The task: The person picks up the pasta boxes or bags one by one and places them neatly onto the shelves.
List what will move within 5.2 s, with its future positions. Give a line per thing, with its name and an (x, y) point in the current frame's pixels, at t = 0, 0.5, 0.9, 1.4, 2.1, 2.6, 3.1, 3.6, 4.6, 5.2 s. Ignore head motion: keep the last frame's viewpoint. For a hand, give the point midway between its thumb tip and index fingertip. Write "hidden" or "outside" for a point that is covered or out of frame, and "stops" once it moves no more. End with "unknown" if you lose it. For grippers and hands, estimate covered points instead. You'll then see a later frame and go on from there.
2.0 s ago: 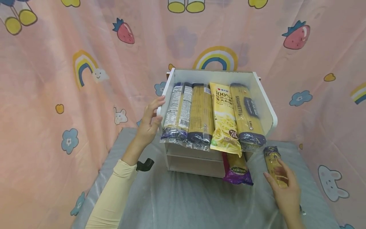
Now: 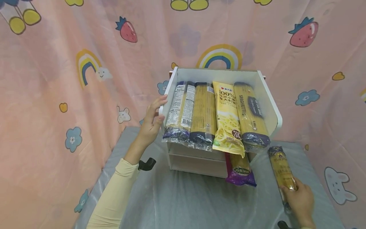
clear spaghetti bag with dark blue ends: (285, 178) (290, 175) (303, 164) (325, 141) (322, 128) (311, 113) (299, 117) (274, 129) (236, 176) (225, 184)
right hand: (292, 182) (299, 179) (312, 170) (337, 148) (340, 134) (334, 119) (325, 122) (304, 138) (261, 180) (247, 189)

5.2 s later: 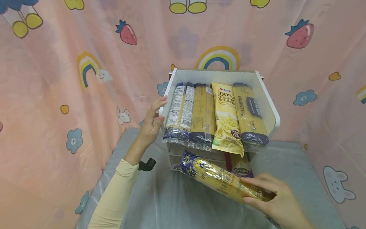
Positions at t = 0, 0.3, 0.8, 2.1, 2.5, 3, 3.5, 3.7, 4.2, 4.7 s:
clear spaghetti bag with dark blue ends: (224, 182) (226, 178) (225, 173) (217, 174) (213, 172) (216, 169) (216, 166) stops
right hand: (247, 187) (240, 183) (232, 178) (216, 177) (214, 177) (219, 172) (223, 165) (222, 168) (217, 184) (215, 185)

